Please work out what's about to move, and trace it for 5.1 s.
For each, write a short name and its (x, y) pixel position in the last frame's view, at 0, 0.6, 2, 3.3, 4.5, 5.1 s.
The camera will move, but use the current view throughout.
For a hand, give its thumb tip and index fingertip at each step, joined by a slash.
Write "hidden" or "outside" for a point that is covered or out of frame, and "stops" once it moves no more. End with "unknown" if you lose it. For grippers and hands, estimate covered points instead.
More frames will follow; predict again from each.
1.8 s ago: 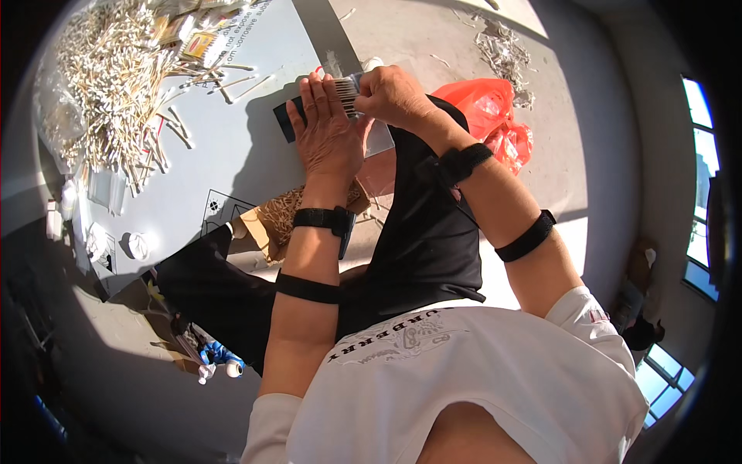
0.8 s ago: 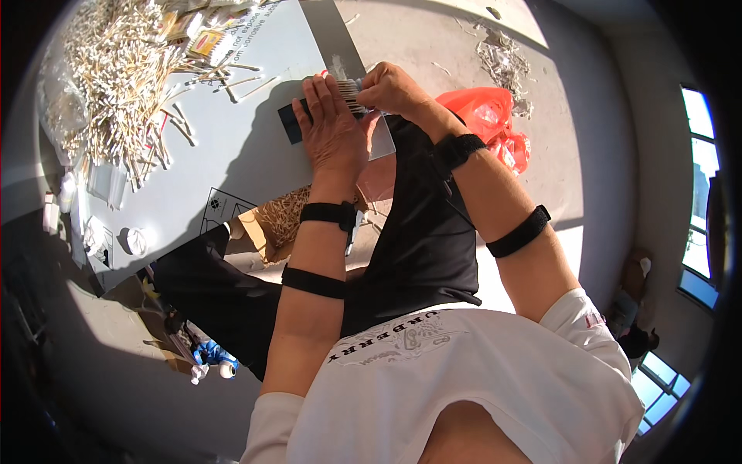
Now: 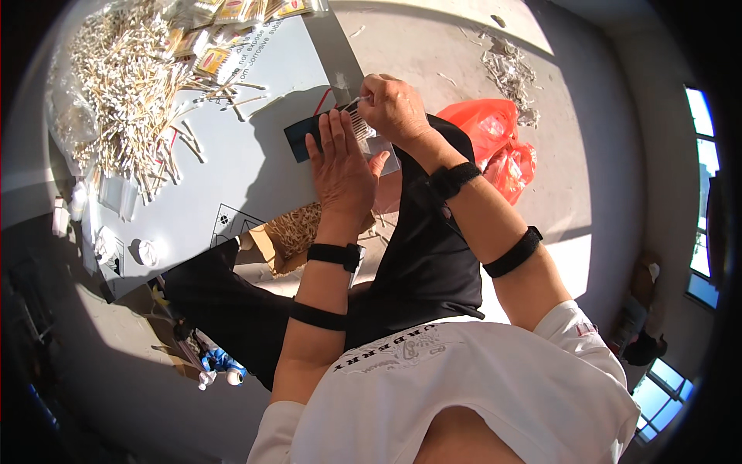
small clear plastic bag: (368, 125) (369, 123) hidden (378, 119) stops
right hand: (362, 104)/(368, 104) (359, 102)/(363, 100) (361, 108)/(371, 110) (382, 134)/(389, 135) (378, 136)/(375, 97) (379, 117)/(382, 119)

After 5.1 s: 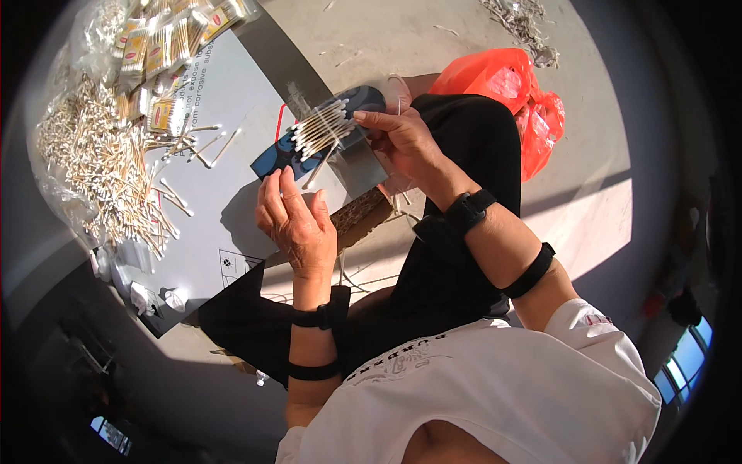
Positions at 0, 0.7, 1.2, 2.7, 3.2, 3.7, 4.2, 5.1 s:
single cotton swab: (321, 165) (316, 159) (246, 182) hidden hidden hidden hidden hidden
left hand: (329, 191)/(284, 162) (313, 161)/(308, 143) (305, 155)/(305, 140) unknown
right hand: (356, 115)/(361, 113) (348, 116)/(359, 117) (349, 117)/(353, 117) (349, 104)/(350, 112) (341, 98)/(339, 108) (351, 92)/(345, 108) (363, 67)/(361, 74) (341, 90)/(341, 96)

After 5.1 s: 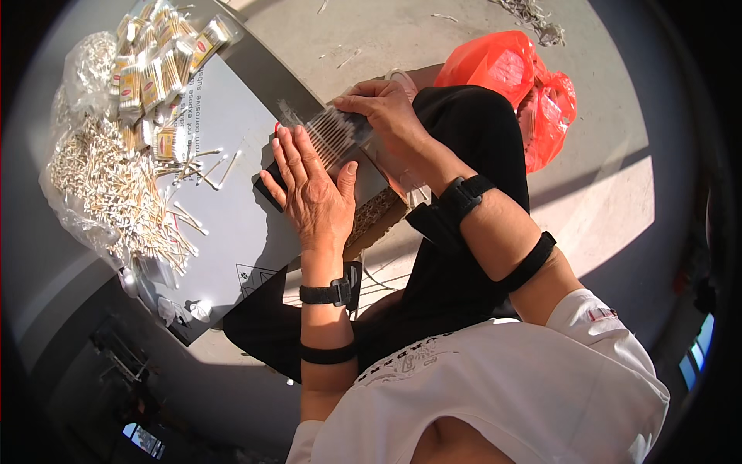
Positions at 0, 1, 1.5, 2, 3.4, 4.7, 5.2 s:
left hand: (355, 159)/(295, 128) (362, 164)/(309, 124) (360, 188)/(307, 154) unknown
right hand: (334, 100)/(335, 105) (341, 125)/(342, 117) (343, 140)/(345, 130) (350, 112)/(359, 123) (335, 118)/(335, 115) (350, 108)/(345, 119) (333, 99)/(335, 110)

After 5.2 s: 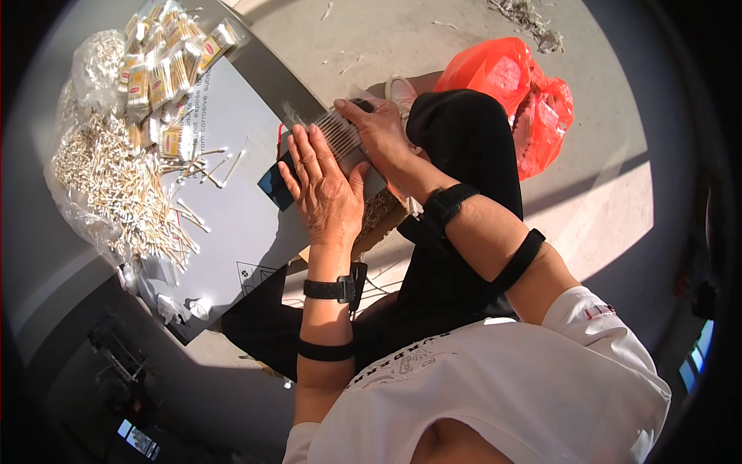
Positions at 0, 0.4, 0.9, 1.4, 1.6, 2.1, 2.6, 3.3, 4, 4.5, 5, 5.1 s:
left hand: (363, 163)/(311, 127) (349, 166)/(287, 143) (350, 168)/(290, 146) (356, 167)/(294, 138) (359, 165)/(301, 136) unknown
right hand: (335, 101)/(337, 112) (348, 107)/(354, 99) (357, 149)/(323, 115) (356, 133)/(340, 85) (362, 109)/(366, 75) (358, 126)/(363, 115) (355, 123)/(368, 118) (341, 126)/(352, 126) (340, 126)/(351, 126) (367, 84)/(372, 98) (388, 71)/(383, 84) (392, 70)/(386, 84)

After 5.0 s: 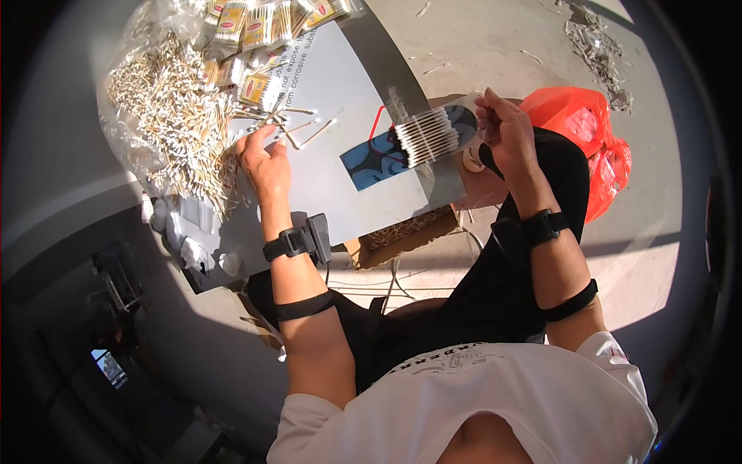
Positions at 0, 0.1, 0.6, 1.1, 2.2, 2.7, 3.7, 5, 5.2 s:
small clear plastic bag: (457, 123) (460, 124) (457, 123) (460, 127) (459, 139) (459, 139) (459, 139) (459, 139) hidden
packet of cotton swabs: (230, 24) (230, 24) (230, 24) (230, 24) (252, 1) (241, 7) (225, 18) (240, 7) (244, 13)
left hand: (281, 143)/(272, 128) (279, 142)/(275, 128) (283, 152)/(277, 142) (268, 97)/(239, 82) (241, 18)/(241, 6) (235, 21)/(234, 10) (248, 63)/(228, 41) (267, 30)/(263, 13) (270, 49)/(267, 38)
right hand: (487, 89)/(479, 100) (490, 89)/(481, 100) (490, 86)/(482, 94) (491, 90)/(482, 95) (323, 20)/(322, 1) (300, 76)/(280, 53) (246, 49)/(243, 50) (335, 23)/(332, 8) (329, 45)/(326, 31)

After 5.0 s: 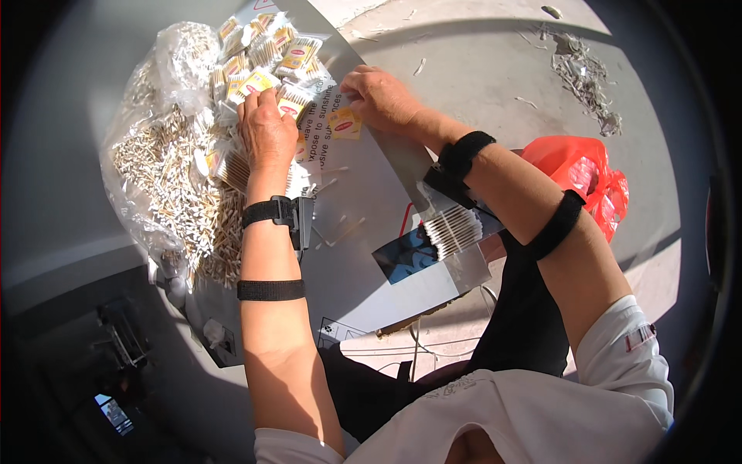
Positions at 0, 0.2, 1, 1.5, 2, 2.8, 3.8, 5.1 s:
small clear plastic bag: (480, 219) hidden hidden hidden (465, 206) (456, 202) stops
yellow label card: (344, 123) (339, 124) (342, 155) (345, 175) (404, 240) (419, 223) (442, 214) (444, 211)
left hand: (280, 111)/(275, 92) (285, 133)/(281, 120) (357, 166)/(344, 156) (338, 183)/(339, 180) (391, 239)/(392, 243) (402, 226)/(399, 228) (429, 210)/(422, 216) (420, 240)/(384, 216)
right hand: (350, 103)/(345, 86) (345, 127)/(340, 112) (357, 159)/(366, 145) (362, 155)/(361, 135) (475, 191)/(485, 174) (452, 194)/(458, 196) (450, 196)/(452, 194) (469, 179)/(471, 173)

